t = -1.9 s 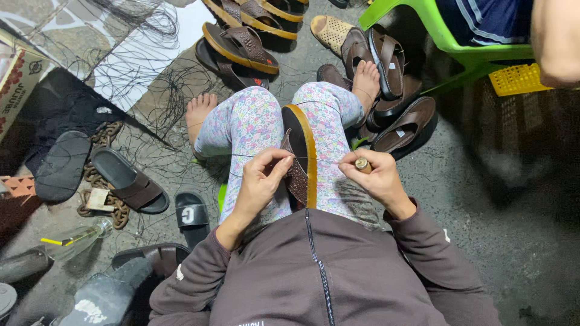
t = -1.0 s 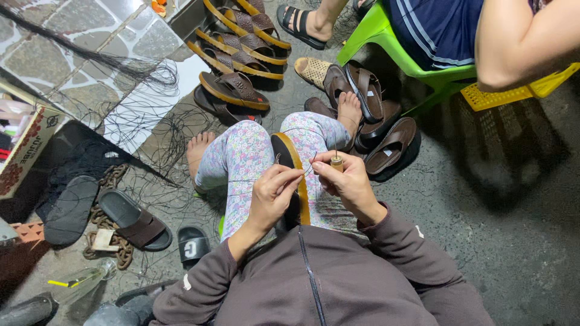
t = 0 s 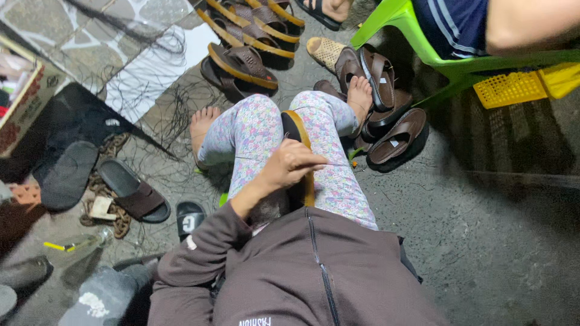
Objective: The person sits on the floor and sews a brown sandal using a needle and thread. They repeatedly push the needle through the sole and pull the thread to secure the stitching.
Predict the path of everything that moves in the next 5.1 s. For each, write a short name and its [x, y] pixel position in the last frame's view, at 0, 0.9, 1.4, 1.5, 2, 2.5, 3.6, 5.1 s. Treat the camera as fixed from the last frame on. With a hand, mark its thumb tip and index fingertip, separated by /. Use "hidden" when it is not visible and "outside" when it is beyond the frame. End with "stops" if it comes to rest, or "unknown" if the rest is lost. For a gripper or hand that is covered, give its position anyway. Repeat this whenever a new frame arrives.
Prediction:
brown sandal with tan sole: [299, 149] [299, 149] [290, 160] [292, 160] [294, 158] [294, 158] [298, 153] [297, 152]
wooden-handled sewing awl: hidden [341, 159] [324, 160] [325, 159] [338, 159] [331, 159] [331, 161] [353, 167]
black sewing thread: [343, 166] [310, 162] [293, 160] [293, 160] hidden hidden [301, 158] [319, 161]

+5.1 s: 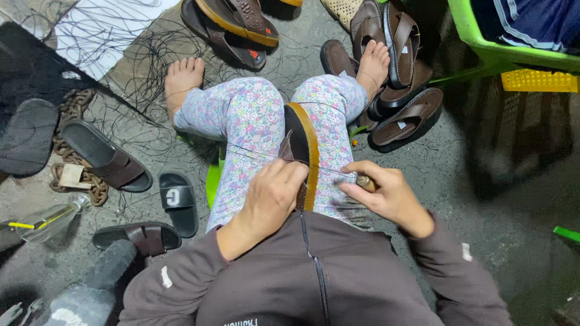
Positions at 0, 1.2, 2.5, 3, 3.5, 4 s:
wooden-handled sewing awl: [364, 182] [464, 156] [339, 162] [345, 166] stops
black sewing thread: [326, 170] [307, 166] [317, 138] [314, 151] [294, 160] [296, 161]
left hand: [295, 178]/[306, 177] [294, 177]/[298, 178] [306, 68]/[315, 83] [291, 113]/[291, 121] [85, 94]/[81, 103] [308, 143]/[308, 124]
right hand: [346, 189]/[344, 173] [471, 148]/[466, 136] [320, 170]/[320, 167] [322, 174]/[327, 175] [339, 175]/[319, 158] [340, 174]/[319, 160]

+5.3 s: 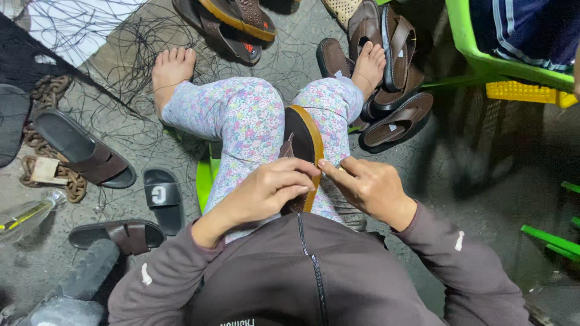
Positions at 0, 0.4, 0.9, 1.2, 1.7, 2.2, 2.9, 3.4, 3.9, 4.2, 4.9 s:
wooden-handled sewing awl: [339, 169] [338, 170] [390, 185] [372, 182] [343, 193] [418, 168] [340, 174] [344, 172] [349, 169] [395, 168] [341, 173]
black sewing thread: [314, 177] [308, 166] [333, 173] [329, 171] [315, 183] [302, 165] [315, 171] [329, 154] [322, 112] [294, 149] [294, 163]
left hand: [308, 186]/[312, 190] [298, 166]/[309, 155] [305, 163]/[304, 147] [300, 177]/[309, 174] [306, 180]/[303, 184] [291, 179]/[293, 185] [308, 170]/[304, 170] [296, 81]/[302, 94] [306, 75]/[306, 95] [245, 150]/[259, 155] [272, 129]/[273, 111]
right hand: [339, 173]/[324, 166] [340, 175]/[323, 166] [391, 191]/[365, 168] [347, 187]/[346, 170] [331, 200]/[326, 186] [420, 153]/[405, 145] [323, 180]/[328, 160] [324, 167]/[327, 170] [326, 176]/[330, 179] [396, 159]/[382, 141] [340, 179]/[323, 164]

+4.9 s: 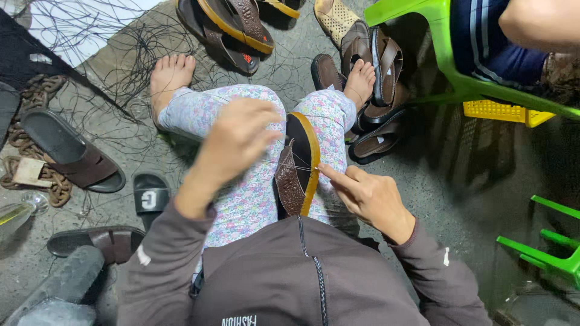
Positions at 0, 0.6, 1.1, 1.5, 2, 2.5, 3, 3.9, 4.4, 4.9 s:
wooden-handled sewing awl: [339, 177] [347, 176] [336, 168] [335, 168] [337, 169] [337, 170] [338, 171] [342, 173] [381, 193] [392, 185]
black sewing thread: [295, 167] [297, 166] [297, 166] [302, 169] [307, 168] [305, 170] [305, 171] [308, 169] [327, 177] [310, 168]
left hand: [276, 133]/[278, 116] [319, 150]/[318, 132] [319, 148]/[316, 132] [295, 172]/[296, 161] [310, 177]/[302, 178] [294, 164]/[310, 161] [301, 170]/[304, 153] [303, 174]/[310, 153] [303, 167]/[305, 150] unknown
right hand: [338, 183]/[322, 168] [347, 183]/[327, 168] [336, 177]/[320, 163] [334, 174]/[322, 165] [335, 174]/[323, 165] [339, 177]/[322, 166] [337, 177]/[324, 166] [338, 176]/[323, 165] [372, 204]/[354, 173] [367, 181]/[375, 164]

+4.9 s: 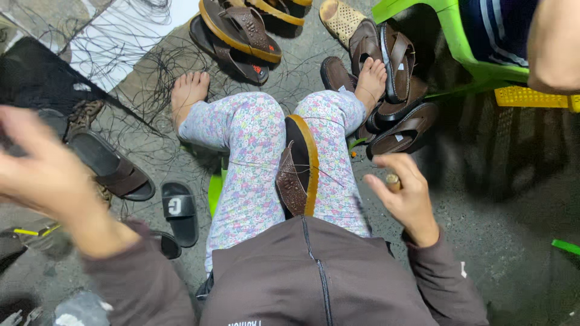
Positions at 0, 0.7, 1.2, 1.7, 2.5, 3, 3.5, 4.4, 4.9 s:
brown sandal with tan sole: [299, 166] [299, 166] [299, 166] [299, 166] [300, 167] [286, 153] [286, 153] [292, 162] [298, 162]
wooden-handled sewing awl: [392, 181] [340, 200] [336, 199] [386, 177] [334, 175] [340, 164] [364, 165] [339, 170] [345, 167]
black sewing thread: [313, 168] [318, 186] [314, 186] [305, 171] [314, 170] [321, 148] [335, 171] [299, 162] [299, 162]
right hand: [366, 178]/[373, 160] [315, 198]/[313, 196] [316, 200]/[315, 192] [383, 160]/[372, 157] [323, 177]/[322, 163] [321, 170]/[323, 168] [340, 174]/[341, 166] [339, 177]/[319, 162] [352, 176]/[327, 161]

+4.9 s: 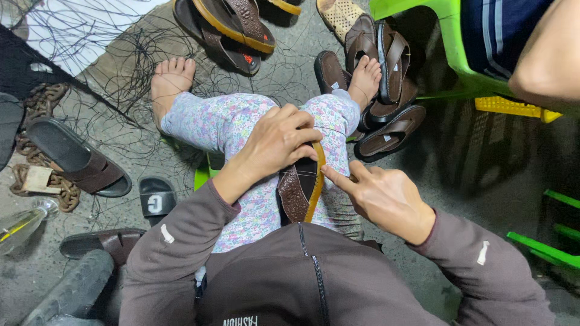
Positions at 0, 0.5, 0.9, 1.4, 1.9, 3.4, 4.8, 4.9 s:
wooden-handled sewing awl: [348, 178] [341, 174] [341, 175] [350, 181] [371, 195] [438, 180] [394, 176] [408, 184]
black sewing thread: [305, 173] [305, 173] [314, 194] [315, 178] [337, 182] [321, 171] [260, 141] [258, 153]
left hand: [322, 156]/[317, 139] [319, 165]/[312, 150] [312, 196]/[314, 198] [311, 187]/[312, 167] [304, 180]/[311, 179] [304, 171]/[310, 165] [196, 130]/[207, 121] [74, 88]/[99, 96]
right hand: [355, 188]/[330, 172] [340, 181]/[327, 173] [343, 179]/[328, 173] [349, 184]/[330, 174] [350, 202]/[347, 184] [431, 173]/[429, 160] [387, 171]/[375, 153] [403, 171]/[388, 153]

